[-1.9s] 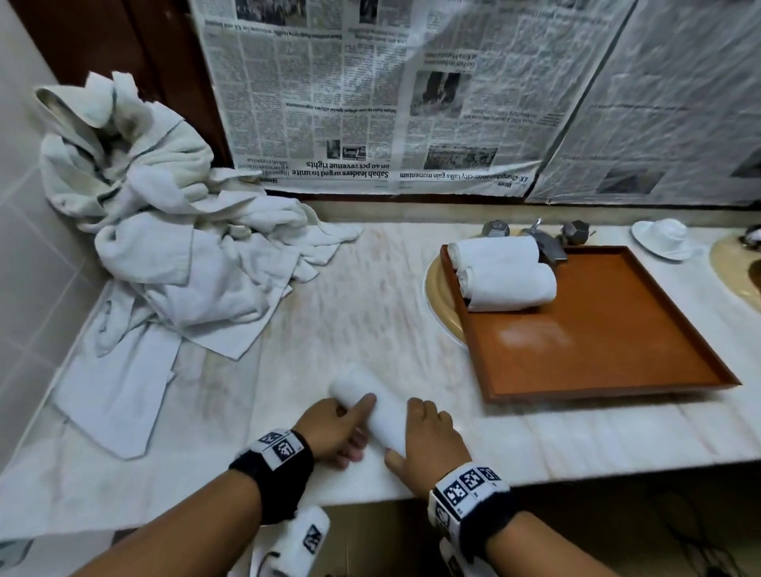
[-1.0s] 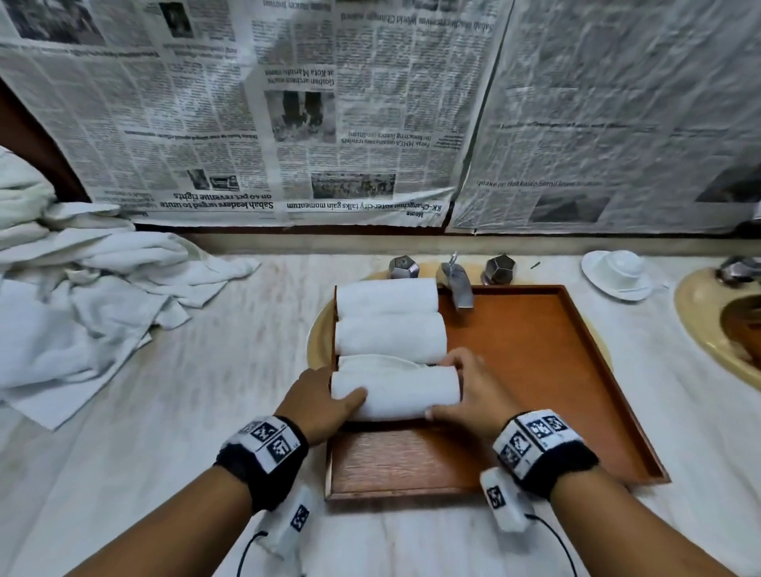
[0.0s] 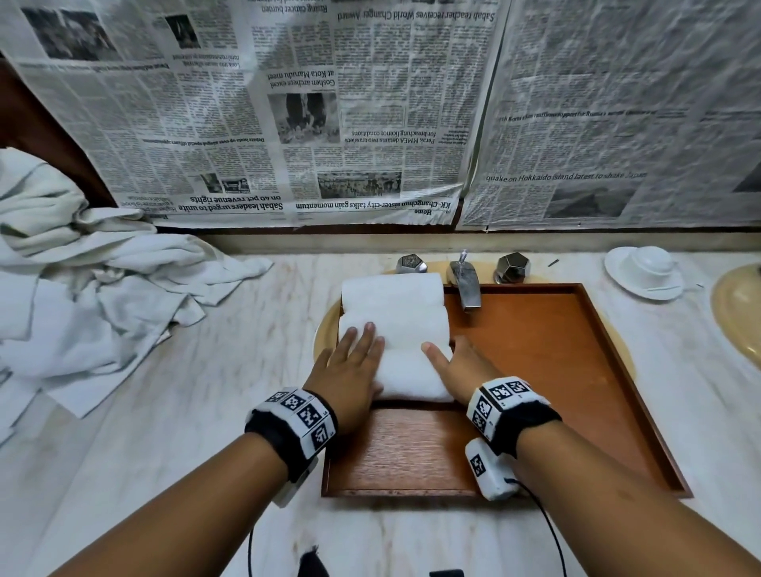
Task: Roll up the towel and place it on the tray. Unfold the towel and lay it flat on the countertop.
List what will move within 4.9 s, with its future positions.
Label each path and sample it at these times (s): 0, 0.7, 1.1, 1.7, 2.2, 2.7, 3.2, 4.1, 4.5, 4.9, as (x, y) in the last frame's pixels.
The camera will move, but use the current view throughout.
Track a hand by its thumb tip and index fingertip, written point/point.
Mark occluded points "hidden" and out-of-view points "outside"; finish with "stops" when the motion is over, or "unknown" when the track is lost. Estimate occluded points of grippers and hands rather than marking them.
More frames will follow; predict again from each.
rolled white towel: (402, 374) (405, 376) (404, 382) (402, 381) (386, 379) stops
white hand towel: hidden hidden hidden hidden hidden hidden hidden (101, 217) (237, 353) (239, 348)
pile of white towels: (89, 285) (89, 285) (89, 285) (89, 285) (89, 285) (89, 285) (73, 277) (31, 292) (87, 293) (81, 299)
left hand: (378, 380)/(379, 333) (372, 393)/(378, 351) (371, 396)/(375, 359) (344, 395)/(367, 357) (269, 397)/(257, 374) (29, 448)/outside outside outside (121, 359)/(142, 314) (95, 322)/(113, 308)
right hand: (423, 340)/(447, 341) (427, 356)/(436, 375) (425, 351)/(437, 374) (424, 352)/(444, 368) (355, 343)/(380, 335) (164, 444)/(190, 424) outside/(5, 359) (98, 114)/(116, 58) (173, 425)/(228, 361) (195, 402)/(235, 325)

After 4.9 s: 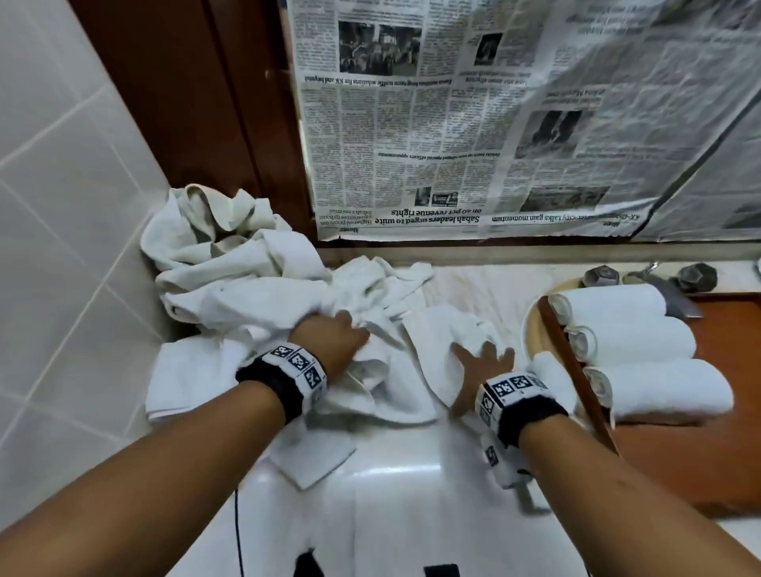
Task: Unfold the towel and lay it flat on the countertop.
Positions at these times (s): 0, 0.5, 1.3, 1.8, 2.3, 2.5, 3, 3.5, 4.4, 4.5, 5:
white hand towel: (476, 363) (455, 345) (469, 353) (455, 353) (436, 388) (424, 428) outside outside outside outside outside
pile of white towels: (274, 315) (263, 328) (264, 323) (240, 305) (238, 307) stops
left hand: (354, 341)/(358, 325) (213, 279)/(209, 257) (235, 258)/(227, 234) (321, 457)/(348, 390) (324, 412)/(310, 405) (386, 407)/(359, 421) outside outside outside outside outside
right hand: (447, 420)/(452, 339) (439, 413)/(433, 332) (442, 426)/(457, 343) (423, 417)/(448, 339) (418, 466)/(432, 385) (433, 547)/(423, 439) outside outside outside outside outside

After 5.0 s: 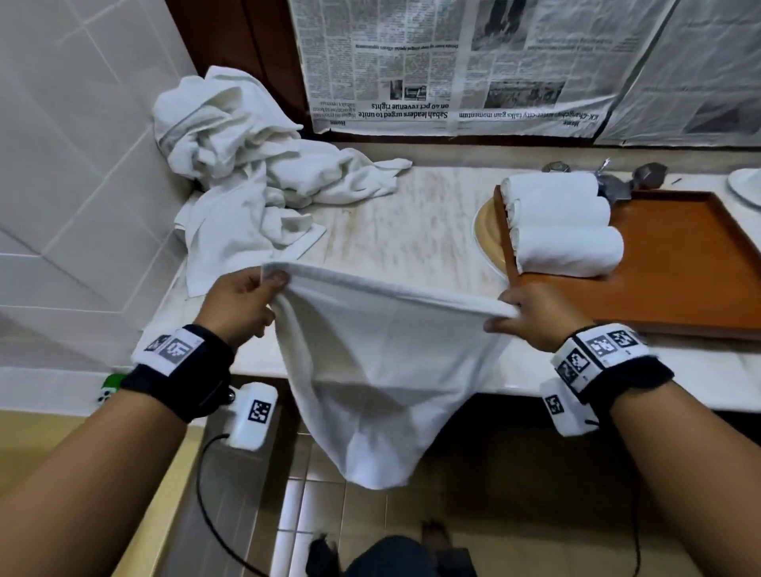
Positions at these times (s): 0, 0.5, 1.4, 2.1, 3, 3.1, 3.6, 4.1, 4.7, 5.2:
white hand towel: (380, 369) (396, 291) (391, 318) (390, 314) (389, 311) stops
left hand: (286, 271)/(284, 292) (304, 175)/(310, 181) (368, 266)/(344, 224) (363, 228)/(345, 204) (345, 243)/(337, 226) (350, 246)/(339, 223) (346, 269)/(331, 236) (385, 302)/(380, 277) (368, 361)/(337, 317) (352, 384)/(339, 340)
right hand: (481, 326)/(509, 326) (493, 183)/(491, 189) (392, 253)/(421, 220) (407, 225)/(427, 200) (425, 254)/(440, 229) (420, 251)/(437, 226) (428, 274)/(442, 244) (396, 312)/(417, 271) (421, 370)/(426, 321) (426, 385)/(435, 345)

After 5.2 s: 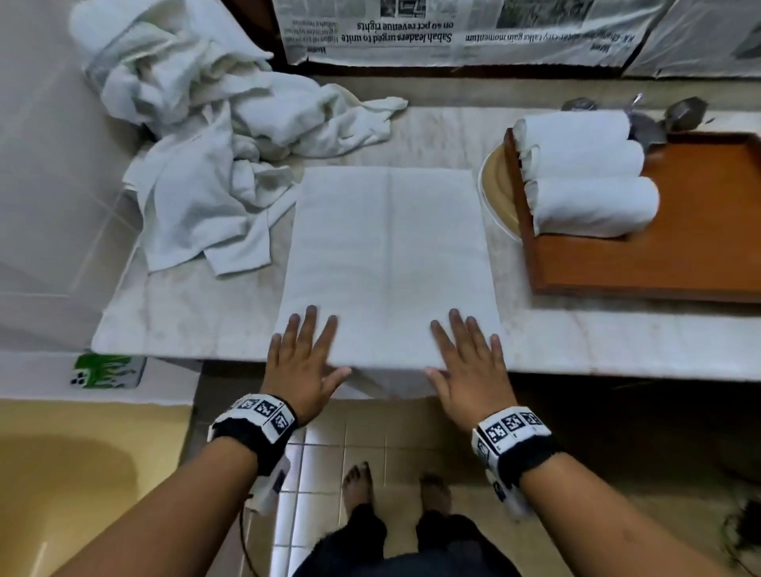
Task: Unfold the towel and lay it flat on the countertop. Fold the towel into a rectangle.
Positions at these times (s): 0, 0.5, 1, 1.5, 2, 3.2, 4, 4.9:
white hand towel: (388, 276) (393, 285) (394, 289) (395, 296) (388, 298) (393, 316) (377, 325) (325, 323)
left hand: (346, 370)/(330, 319) (339, 346)/(333, 304) (338, 334)/(329, 288) (352, 321)/(343, 272) (348, 290)/(340, 248) (342, 276)/(325, 227) (327, 314)/(323, 308) (348, 333)/(331, 334)
right hand: (430, 368)/(438, 322) (405, 354)/(416, 313) (391, 337)/(405, 295) (390, 321)/(408, 279) (388, 293)/(406, 256) (448, 263)/(454, 247) (381, 300)/(374, 322) (318, 271)/(334, 272)

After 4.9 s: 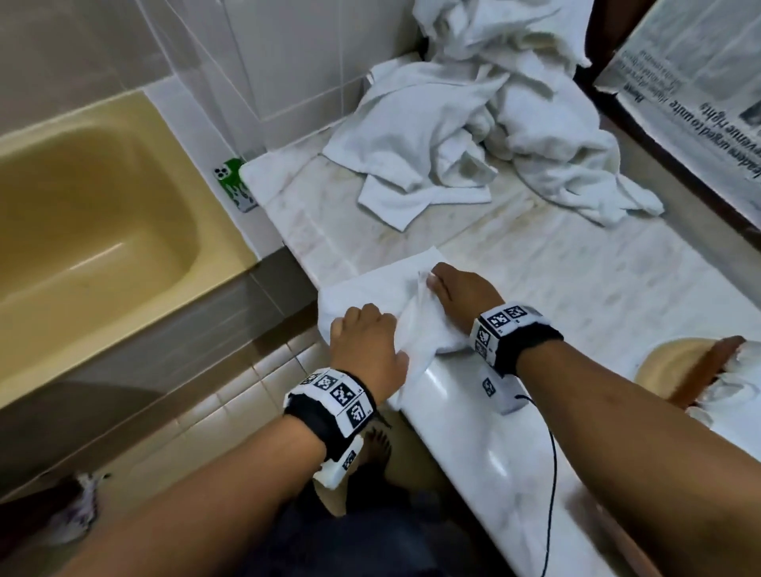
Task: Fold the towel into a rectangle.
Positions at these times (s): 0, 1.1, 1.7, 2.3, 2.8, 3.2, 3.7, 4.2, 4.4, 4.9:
white hand towel: (392, 309) (397, 326) (382, 337) (400, 354) (399, 411) (420, 435) (543, 344) (546, 329) (532, 333) (514, 340)
left hand: (399, 347)/(387, 332) (358, 283)/(356, 277) (430, 259)/(457, 245) (404, 300)/(401, 303) (371, 365)/(372, 373) (429, 365)/(431, 375) (684, 191)/(714, 197) (660, 202)/(676, 204) (647, 219)/(660, 207) (616, 256)/(620, 235)
right hand: (430, 276)/(440, 288) (441, 258)/(448, 268) (450, 300)/(467, 295) (432, 356)/(448, 361) (412, 478)/(461, 513) (512, 491)/(557, 528) outside (745, 266)/(744, 263) (707, 275)/(728, 267) (618, 284)/(654, 267)

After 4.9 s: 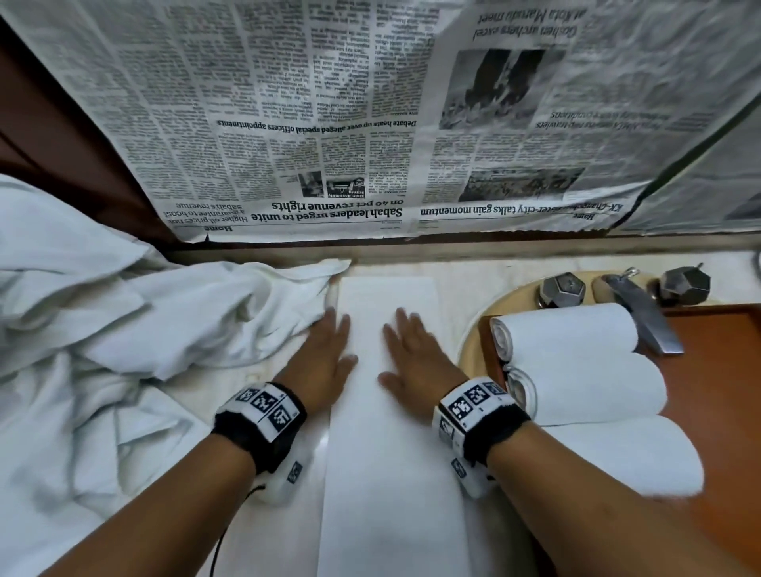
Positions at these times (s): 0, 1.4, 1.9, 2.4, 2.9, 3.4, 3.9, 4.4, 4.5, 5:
white hand towel: (390, 428) (390, 428) (390, 428) (398, 429) (398, 501) (389, 443) (388, 472) (387, 467) (383, 468) (388, 491)
left hand: (358, 360)/(346, 321) outside outside outside outside outside outside outside outside outside/(329, 511)
right hand: (385, 372)/(392, 324) outside outside outside outside outside outside outside outside outside

